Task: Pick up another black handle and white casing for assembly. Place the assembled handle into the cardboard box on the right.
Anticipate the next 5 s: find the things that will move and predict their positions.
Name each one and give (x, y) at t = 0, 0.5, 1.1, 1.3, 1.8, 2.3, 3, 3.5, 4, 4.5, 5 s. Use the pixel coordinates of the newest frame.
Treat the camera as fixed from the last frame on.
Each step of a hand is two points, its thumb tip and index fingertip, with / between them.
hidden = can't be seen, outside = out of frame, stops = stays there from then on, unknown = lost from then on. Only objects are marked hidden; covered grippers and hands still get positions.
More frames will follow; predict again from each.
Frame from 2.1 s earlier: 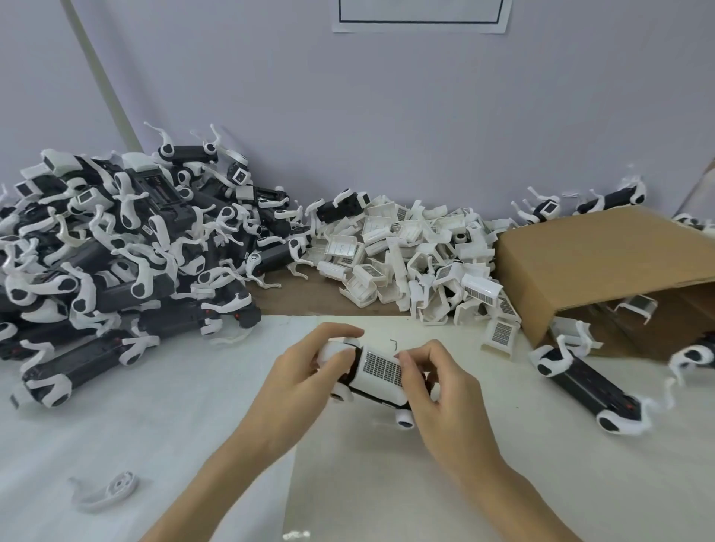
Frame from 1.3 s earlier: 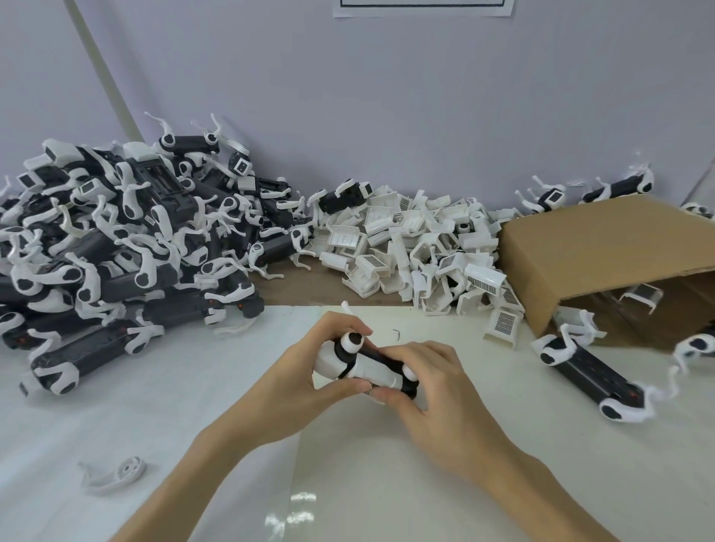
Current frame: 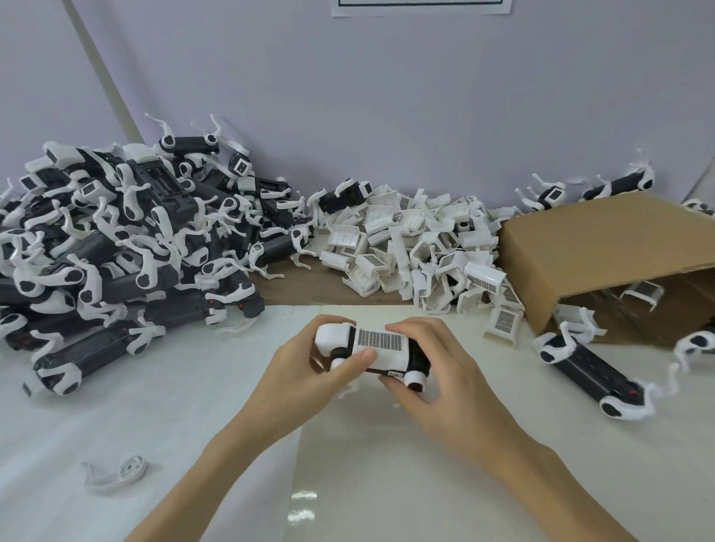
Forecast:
black and white robot dog toy with grille cover: (372, 351) (381, 351) (384, 349) (397, 354) (369, 330) (379, 337) hidden hidden hidden hidden hidden
black robot dog body with white legs: hidden hidden (299, 300) (299, 300) (299, 300) (299, 300) (299, 300) (345, 318) (378, 335) (397, 326) (381, 328)
left hand: (374, 345)/(360, 328) (384, 356)/(361, 324) (396, 361)/(382, 317) (376, 334)/(396, 317) (356, 347)/(359, 315) (355, 357)/(347, 305) (319, 332)/(310, 326) (326, 361)/(331, 344) (357, 353)/(367, 351) (375, 342)/(357, 283) (356, 320)/(353, 304)
right hand: (387, 378)/(392, 331) (390, 374)/(389, 342) (402, 369)/(393, 324) (408, 371)/(391, 327) (393, 365)/(394, 324) (405, 363)/(410, 326) (488, 296)/(463, 283) (422, 337)/(413, 325) (404, 344)/(406, 321) (436, 310)/(403, 324) (423, 320)/(403, 314)

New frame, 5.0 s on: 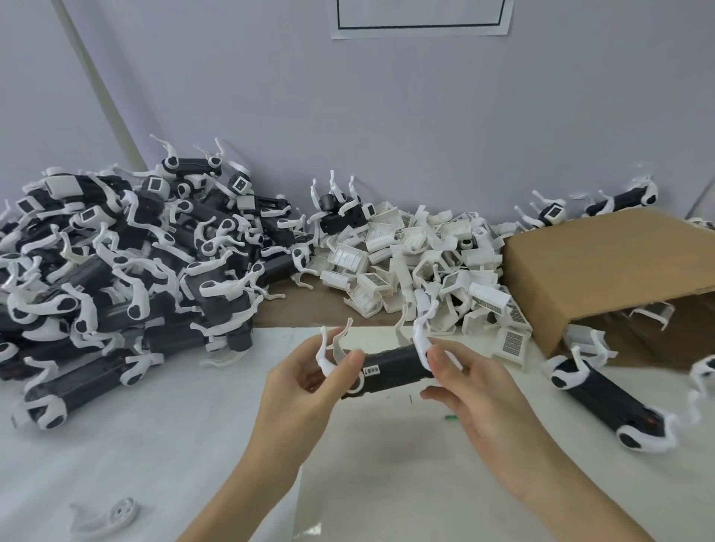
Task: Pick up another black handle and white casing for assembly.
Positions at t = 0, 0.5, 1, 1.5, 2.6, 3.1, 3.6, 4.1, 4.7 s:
black robot dog body with white legs: (388, 368) (398, 360) (392, 365) (396, 365) (405, 371) (399, 390) (400, 382) (380, 376) (391, 365)
left hand: (360, 351)/(357, 332) (371, 393)/(370, 333) (366, 358)/(364, 334) (382, 378)/(372, 335) (368, 361)/(399, 362) (339, 359)/(371, 352) (377, 360)/(371, 340) (351, 348)/(355, 373) (374, 398)/(362, 336)
right hand: (431, 351)/(409, 341) (461, 323)/(397, 346) (426, 352)/(399, 369) (416, 370)/(410, 356) (397, 395)/(408, 371) (402, 405)/(402, 369) (412, 399)/(418, 358) (425, 358)/(402, 393) (411, 394)/(410, 329)

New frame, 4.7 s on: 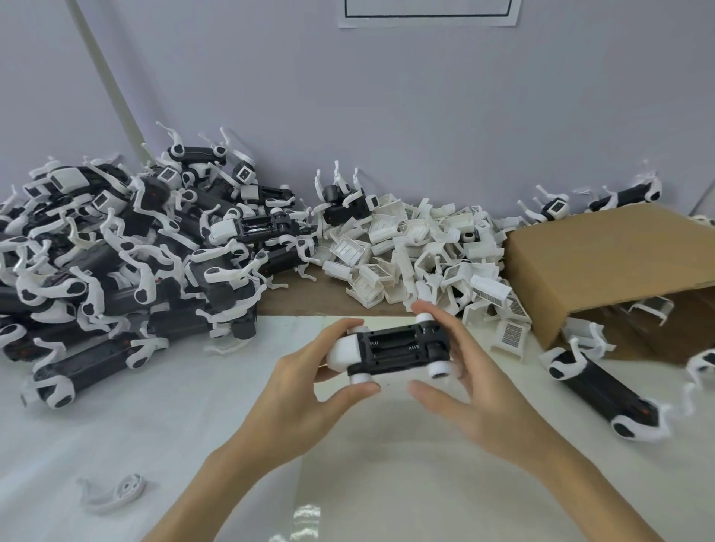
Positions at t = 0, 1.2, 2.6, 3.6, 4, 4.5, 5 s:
black robot dog body with white legs: (392, 349) (364, 362) (382, 385) (375, 362) (371, 374) (377, 378) (379, 383)
white casing with grille: hidden hidden (388, 363) (383, 366) (379, 376) (383, 382) (384, 391)
left hand: (374, 384)/(364, 323) (332, 336)/(335, 351) (363, 364)/(360, 345) (368, 369)/(352, 319) (363, 364)/(368, 337) (369, 373)/(370, 346) (372, 386)/(367, 363)
right hand: (411, 381)/(411, 317) (444, 315)/(428, 278) (399, 346)/(393, 373) (388, 368)/(380, 333) (376, 388)/(375, 340) (383, 387)/(381, 353) (386, 392)/(386, 369)

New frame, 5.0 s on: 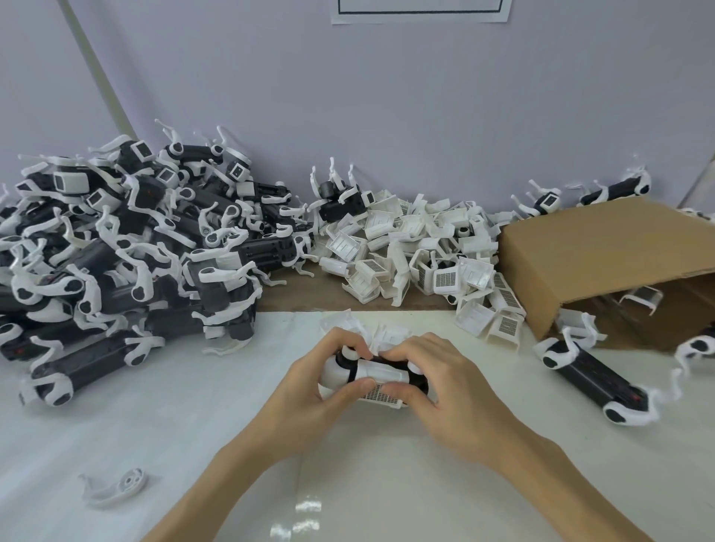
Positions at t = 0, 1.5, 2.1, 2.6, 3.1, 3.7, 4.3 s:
black robot dog body with white legs: (378, 374) (377, 367) (379, 353) (379, 357) (382, 345) (394, 345) (454, 266)
white casing with grille: (382, 382) (377, 354) (390, 351) (386, 361) (401, 337) (402, 333) hidden
left hand: (370, 377)/(365, 355) (373, 373)/(369, 342) (381, 367)/(350, 307) (369, 357)/(365, 323) (377, 356)/(363, 321) (366, 343)/(367, 331) (305, 325)/(339, 312)
right hand: (384, 383)/(384, 361) (389, 378)/(383, 342) (388, 367)/(395, 323) (389, 371)/(385, 325) (402, 365)/(392, 312) (398, 360)/(390, 312) (481, 256)/(453, 265)

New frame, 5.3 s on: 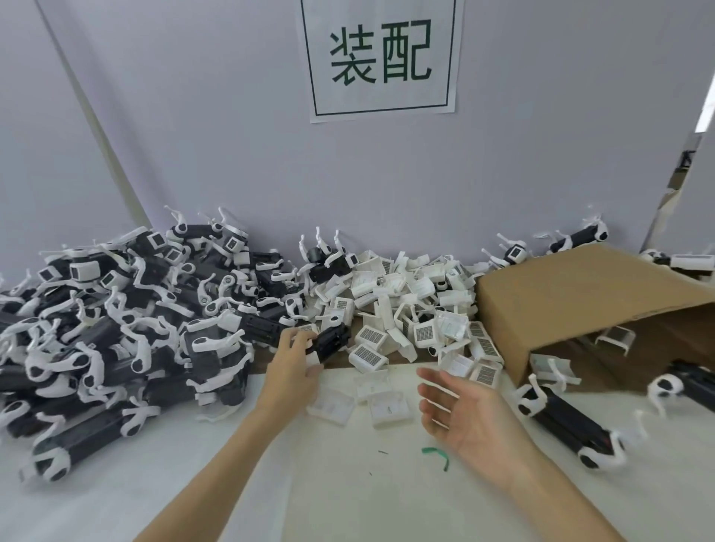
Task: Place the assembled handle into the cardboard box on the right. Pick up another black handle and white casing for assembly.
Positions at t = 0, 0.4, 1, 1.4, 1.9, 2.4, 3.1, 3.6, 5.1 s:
black robot dog body with white legs: (325, 343) (358, 363) (365, 401) (366, 404) (377, 419) (383, 409) (366, 402) (369, 406) (351, 419)
left hand: (317, 365)/(313, 335) (324, 387)/(332, 355) (344, 424)/(330, 376) (339, 407)/(357, 402) (367, 465)/(353, 392) (337, 430)/(354, 386) (338, 405)/(334, 377) (351, 433)/(347, 368) (360, 465)/(332, 391)
right hand: (432, 376)/(411, 373) (417, 387)/(422, 341) (383, 404)/(387, 368) (391, 392)/(383, 361) (401, 376)/(392, 367) (403, 373)/(391, 397) (389, 389)/(390, 357) (416, 365)/(364, 396) (364, 456)/(370, 369)

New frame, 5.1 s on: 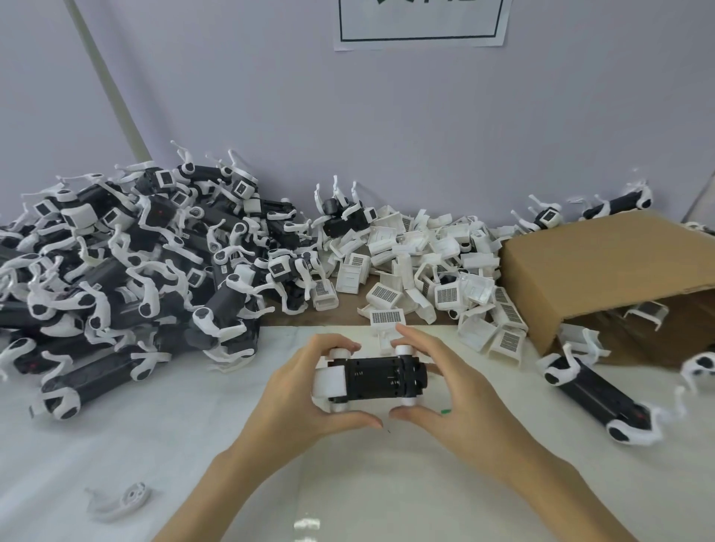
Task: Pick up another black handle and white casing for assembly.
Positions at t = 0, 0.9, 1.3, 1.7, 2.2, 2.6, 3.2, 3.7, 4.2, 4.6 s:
black robot dog body with white legs: (375, 378) (389, 365) (370, 365) (363, 373) (361, 381) (365, 383) (370, 384) (379, 387) stops
white casing with grille: hidden hidden hidden hidden (431, 375) (424, 344) (434, 345) (452, 346) (435, 344) (433, 346)
left hand: (384, 424)/(355, 348) (378, 368)/(378, 329) (364, 346)/(348, 339) (363, 364)/(343, 329) (369, 370)/(341, 340) (332, 351)/(343, 354) (324, 350)/(354, 358) (354, 363)/(360, 375) (360, 369)/(365, 378) (360, 369)/(362, 378)
right hand: (388, 415)/(398, 328) (423, 375)/(401, 344) (392, 379)/(397, 348) (375, 403)/(382, 344) (416, 382)/(415, 371) (438, 341)/(435, 341) (423, 353)/(422, 329) (433, 362)/(445, 331) (420, 359)/(430, 325) (427, 350)/(435, 344)

